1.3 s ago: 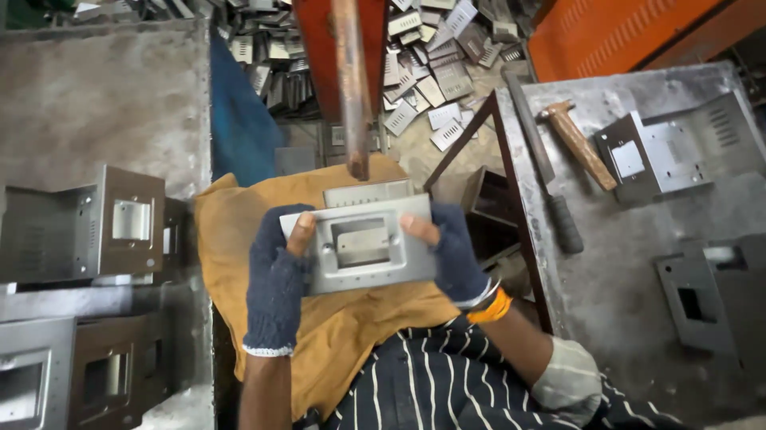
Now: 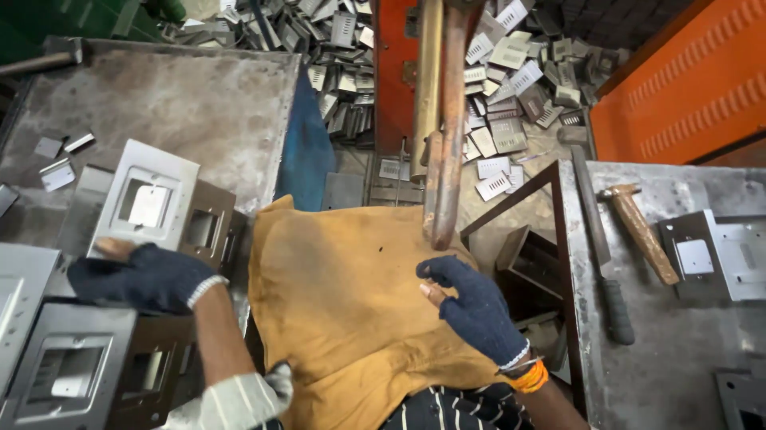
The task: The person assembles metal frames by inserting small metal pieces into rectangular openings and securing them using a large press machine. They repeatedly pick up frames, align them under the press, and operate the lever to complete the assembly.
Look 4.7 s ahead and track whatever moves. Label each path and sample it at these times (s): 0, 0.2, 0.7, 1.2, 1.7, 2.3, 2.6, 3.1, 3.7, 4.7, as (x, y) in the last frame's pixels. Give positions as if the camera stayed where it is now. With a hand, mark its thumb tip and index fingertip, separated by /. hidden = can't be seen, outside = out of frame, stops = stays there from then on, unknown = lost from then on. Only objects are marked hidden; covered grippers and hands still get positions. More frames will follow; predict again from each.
silver metal frame with rectangular opening: (146, 203) (174, 205) stops
flat metal file with black handle: (600, 245) (600, 245) (597, 232) (587, 241) (531, 236) (500, 226) (496, 236) (480, 237) (507, 247) (492, 250)
left hand: (100, 243)/(89, 258) (227, 226)/(196, 237) (458, 239)/(464, 242) (408, 230)/(417, 230) (380, 117)/(405, 105) (409, 116)/(425, 124) (398, 124)/(415, 134) (387, 129)/(408, 137) (401, 133)/(423, 147) (386, 136)/(406, 156)
right hand: (425, 288)/(425, 271) (478, 256)/(481, 244) (574, 269)/(596, 257) (577, 260)/(568, 255) (489, 278)/(479, 267) (461, 271)/(447, 267) (456, 282)/(453, 288) (443, 286)/(439, 289) (472, 278)/(437, 291) (458, 277)/(432, 297)

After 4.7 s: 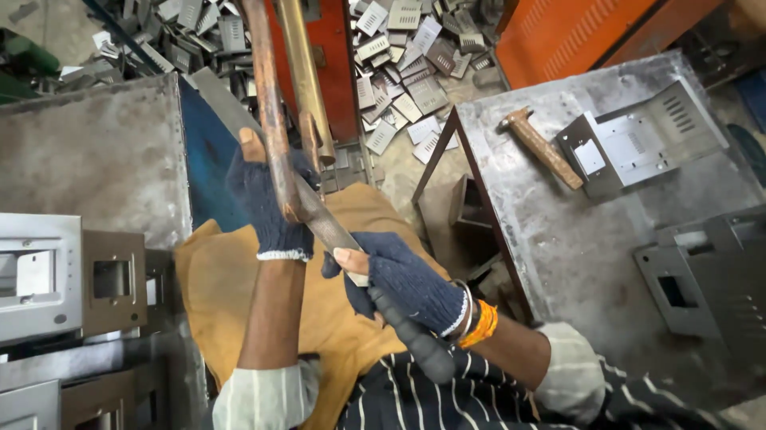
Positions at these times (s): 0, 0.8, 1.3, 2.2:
flat metal file with black handle: (322, 223) (345, 252) (328, 219) (459, 214)
left hand: (247, 135)/(280, 149) (276, 162)/(299, 157) (254, 137)/(287, 127) (293, 212)/(303, 203)
right hand: (345, 254)/(334, 280) (362, 277)/(351, 303) (354, 253)/(342, 283) (461, 242)/(452, 239)

